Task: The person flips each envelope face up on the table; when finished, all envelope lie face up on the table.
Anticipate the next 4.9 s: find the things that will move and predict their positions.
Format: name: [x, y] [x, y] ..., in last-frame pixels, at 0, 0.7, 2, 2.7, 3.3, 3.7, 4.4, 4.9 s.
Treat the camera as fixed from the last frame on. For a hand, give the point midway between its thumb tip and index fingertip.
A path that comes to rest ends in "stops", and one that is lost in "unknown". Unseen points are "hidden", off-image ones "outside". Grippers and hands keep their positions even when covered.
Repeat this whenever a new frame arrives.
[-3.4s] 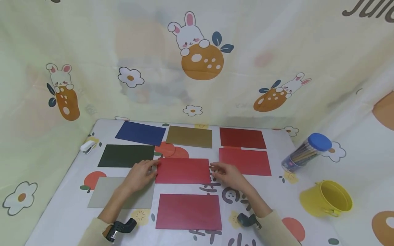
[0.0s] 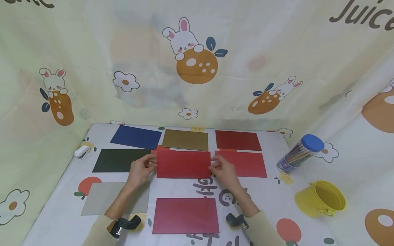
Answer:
left hand: [165, 160] [165, 163] [166, 144] [172, 140] [170, 139] [168, 140] [168, 138] [167, 134]
right hand: [216, 162] [213, 165] [216, 146] [215, 142] [216, 139] [216, 139] [217, 137] [217, 136]

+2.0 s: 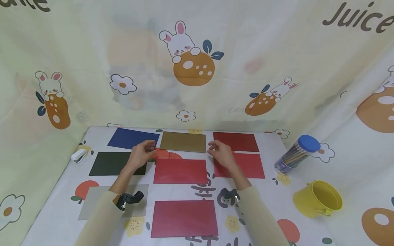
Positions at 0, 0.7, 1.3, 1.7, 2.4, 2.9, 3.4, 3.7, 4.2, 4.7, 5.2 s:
left hand: [163, 146] [170, 142] [168, 142] [166, 142] [166, 140] [165, 136] [164, 137] [165, 140] [167, 145] stops
right hand: [214, 147] [213, 144] [213, 141] [213, 140] [215, 139] [215, 138] [215, 137] [214, 138] [213, 141] [213, 143] [212, 145]

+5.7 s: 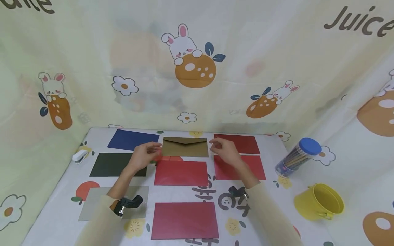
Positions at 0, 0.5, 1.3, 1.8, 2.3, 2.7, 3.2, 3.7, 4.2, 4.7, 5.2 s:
crimson envelope: [185, 220] [185, 220] [185, 220] [181, 217] [181, 217] [181, 217] [182, 214] [183, 209] [180, 205] [178, 193] [178, 189]
left hand: [168, 150] [163, 185] [166, 200] [167, 197] [164, 198] [165, 198] [164, 198] [165, 198] [167, 197] [159, 197] [160, 191]
right hand: [216, 146] [218, 193] [215, 203] [215, 199] [214, 201] [214, 201] [214, 196] [215, 190] stops

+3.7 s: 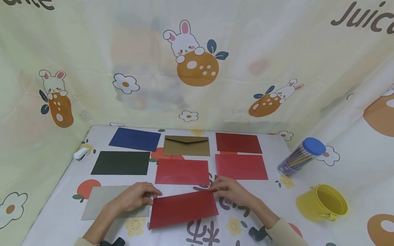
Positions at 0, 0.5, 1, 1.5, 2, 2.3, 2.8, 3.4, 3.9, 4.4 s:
crimson envelope: [184, 208] [181, 204] [179, 192] [180, 188] [183, 186] [185, 191] [185, 199] [186, 205] [185, 206] [179, 209]
left hand: [166, 197] [168, 196] [160, 196] [161, 190] [164, 180] [167, 182] [169, 185] [170, 191] [167, 190] [130, 180]
right hand: [217, 190] [216, 188] [216, 189] [216, 188] [219, 175] [219, 179] [217, 186] [217, 189] [213, 188] [179, 183]

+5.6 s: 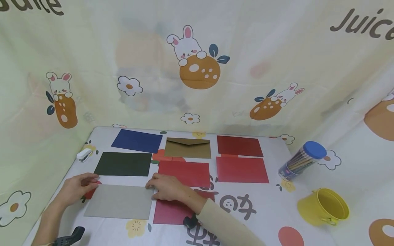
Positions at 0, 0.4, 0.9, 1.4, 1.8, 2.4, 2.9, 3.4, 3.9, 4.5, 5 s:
light gray envelope: [120, 202] [119, 202] [117, 202] [116, 196] [116, 195] [121, 194] [117, 188] [120, 172] [120, 182] [119, 195] [118, 199]
left hand: [110, 180] [108, 181] [107, 181] [103, 176] [103, 176] [106, 176] [100, 173] [100, 175] [103, 178] [104, 184] [105, 187]
right hand: [158, 191] [157, 190] [157, 190] [157, 189] [157, 188] [159, 194] [159, 188] [159, 166] [157, 171] [156, 182] [155, 185]

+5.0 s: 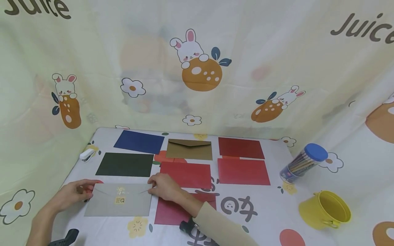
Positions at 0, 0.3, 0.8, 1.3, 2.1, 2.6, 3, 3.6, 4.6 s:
dark green envelope: [124, 165] [124, 165] [124, 165] [125, 165] [126, 163] [129, 161] [129, 157] [130, 163] [129, 169]
left hand: [107, 187] [106, 188] [106, 170] [113, 165] [108, 160] [109, 157] [106, 154] [107, 158] [112, 170]
right hand: [157, 185] [157, 186] [159, 171] [159, 165] [163, 160] [165, 156] [166, 154] [165, 157] [163, 165]

